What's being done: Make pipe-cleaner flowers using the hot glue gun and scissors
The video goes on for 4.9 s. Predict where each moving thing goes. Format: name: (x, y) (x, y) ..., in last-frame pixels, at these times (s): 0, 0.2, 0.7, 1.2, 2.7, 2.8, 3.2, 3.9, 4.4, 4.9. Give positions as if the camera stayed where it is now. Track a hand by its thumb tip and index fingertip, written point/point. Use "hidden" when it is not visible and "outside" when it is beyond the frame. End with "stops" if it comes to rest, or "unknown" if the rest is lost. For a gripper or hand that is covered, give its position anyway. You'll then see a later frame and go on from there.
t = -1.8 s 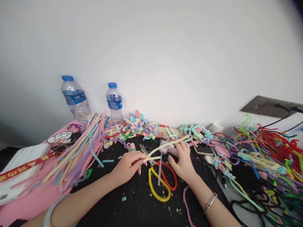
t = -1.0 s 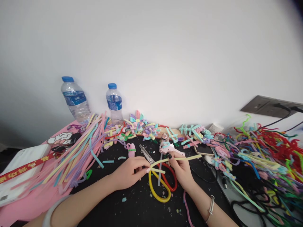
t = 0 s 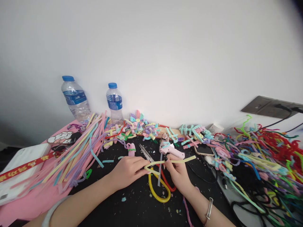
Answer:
left hand: (149, 171)/(150, 165) (148, 169)/(149, 165) (147, 166)/(147, 166) (146, 165)/(147, 166) (146, 166)/(147, 168) (146, 166)/(147, 168) (146, 166)/(147, 168) (145, 164)/(146, 167) stops
right hand: (166, 158)/(168, 169) (165, 158)/(168, 169) (164, 160)/(168, 171) (164, 159)/(168, 171) (160, 163)/(153, 167) (160, 163)/(153, 167) (159, 163)/(153, 168) (161, 161)/(155, 167) (161, 160)/(157, 165) (160, 160)/(158, 168)

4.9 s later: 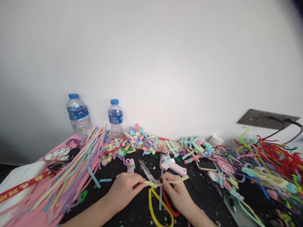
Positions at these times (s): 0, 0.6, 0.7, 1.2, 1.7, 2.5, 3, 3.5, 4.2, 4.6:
long pale yellow pipe cleaner: (167, 182) (166, 181) (167, 181) (167, 181) (160, 162) (155, 156) hidden hidden (157, 157) (156, 156)
smartphone: (206, 165) (206, 165) (206, 165) (206, 165) (206, 165) (206, 165) (206, 164) (205, 164) (204, 157) (212, 153)
left hand: (145, 181)/(144, 187) (144, 181)/(143, 187) (144, 180)/(143, 187) (144, 181)/(148, 184) (141, 171)/(142, 174) (140, 167)/(140, 169) unknown
right hand: (160, 177)/(159, 187) (162, 177)/(159, 185) (162, 177)/(160, 185) (163, 176)/(161, 184) (173, 171)/(169, 165) (182, 171)/(175, 157) (201, 159)/(201, 153) (201, 163)/(207, 160) (198, 156)/(207, 152) (219, 157)/(217, 140)

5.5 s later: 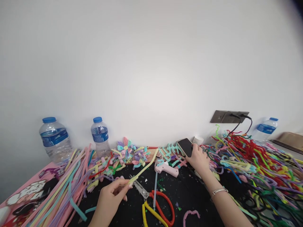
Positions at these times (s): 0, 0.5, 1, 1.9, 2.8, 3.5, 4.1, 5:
long pale yellow pipe cleaner: (146, 168) (147, 169) (154, 180) (156, 191) (133, 162) (125, 160) (135, 166) (140, 169)
red and yellow scissors: (149, 200) (149, 200) (149, 200) (149, 200) (148, 203) (160, 184) (156, 194) (155, 195)
left hand: (131, 184)/(131, 186) (131, 184)/(130, 186) (133, 189)/(135, 191) (140, 197)/(143, 196) (128, 176)/(130, 176) (123, 173)/(126, 174) (129, 181)/(130, 182) (130, 185)/(131, 187)
right hand: (187, 154)/(192, 146) (171, 155)/(170, 149) (155, 180)/(155, 176) (150, 187)/(154, 195) (166, 220)/(167, 220) (162, 194)/(162, 191) (159, 201)/(160, 195) (158, 203)/(161, 198)

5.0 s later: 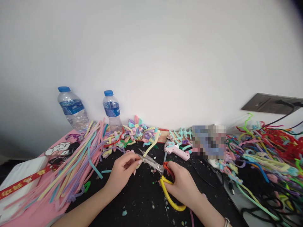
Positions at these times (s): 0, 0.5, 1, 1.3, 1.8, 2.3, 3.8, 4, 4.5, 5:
long pale yellow pipe cleaner: (151, 148) (150, 148) (151, 148) (151, 147) (160, 158) (160, 158) (160, 158) (162, 156) (151, 139) (144, 141)
short pale yellow pipe cleaner piece: hidden hidden hidden hidden (139, 159) (145, 165) hidden hidden (147, 155) (147, 155)
red and yellow scissors: (164, 173) (164, 173) (164, 174) (164, 174) (170, 164) (170, 163) (173, 161) (173, 161) (171, 167) (147, 203)
left hand: (140, 160)/(141, 162) (140, 160)/(141, 163) (140, 161)/(141, 163) (140, 161)/(141, 163) (139, 158)/(140, 159) (145, 164)/(147, 166) (153, 154)/(156, 154) (160, 160)/(159, 158) (147, 146)/(148, 148) (133, 152)/(136, 151)
right hand: (165, 180)/(170, 177) (166, 180)/(171, 178) (164, 178)/(170, 178) (164, 178)/(171, 179) (169, 168)/(173, 170) (172, 167)/(173, 165) (173, 165)/(175, 164) (174, 165)/(176, 165) (171, 171)/(173, 169) (154, 207)/(152, 195)

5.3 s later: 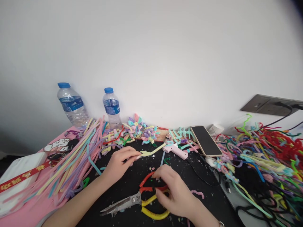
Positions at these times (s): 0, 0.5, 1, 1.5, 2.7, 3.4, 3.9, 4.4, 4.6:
long pale yellow pipe cleaner: (153, 151) (163, 173) (158, 179) (151, 174) (145, 173) (145, 173) (145, 173) (146, 173) (151, 175)
left hand: (137, 156)/(142, 157) (148, 168)/(150, 170) (151, 167)/(149, 176) (147, 161)/(143, 172) (142, 155)/(139, 167) (143, 155)/(140, 168) (142, 155)/(140, 167) (143, 156)/(141, 168) (147, 161)/(145, 171)
right hand: (158, 190)/(153, 182) (162, 170)/(165, 182) (156, 176)/(157, 186) (160, 175)/(157, 177) (171, 162)/(172, 172) (170, 162)/(171, 172) (171, 162)/(172, 173) (172, 162)/(173, 170) (158, 179)/(162, 181)

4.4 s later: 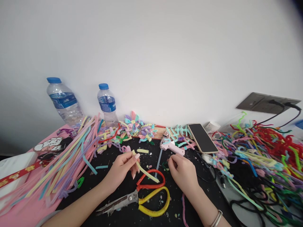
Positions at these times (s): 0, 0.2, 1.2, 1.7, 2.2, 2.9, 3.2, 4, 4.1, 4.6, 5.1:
long pale yellow pipe cleaner: (143, 171) (148, 173) (152, 180) (150, 186) (153, 182) (154, 173) (155, 173) (154, 173) (154, 172) (152, 166) (151, 162)
left hand: (140, 154)/(138, 166) (144, 159)/(143, 169) (150, 172)/(144, 183) (151, 195)/(141, 203) (152, 197)/(142, 198) (147, 175)/(145, 180) (145, 179)/(144, 184) (148, 176)/(145, 178) (149, 177)/(145, 177) (145, 166)/(142, 167) (144, 164)/(139, 168)
right hand: (170, 159)/(170, 168) (156, 177)/(160, 179) (152, 176)/(152, 186) (149, 180)/(154, 195) (153, 174)/(159, 189) (154, 168)/(157, 182) (153, 169)/(155, 182) (155, 168)/(156, 180) (155, 167)/(156, 180) (154, 162)/(154, 176) (153, 156)/(153, 172)

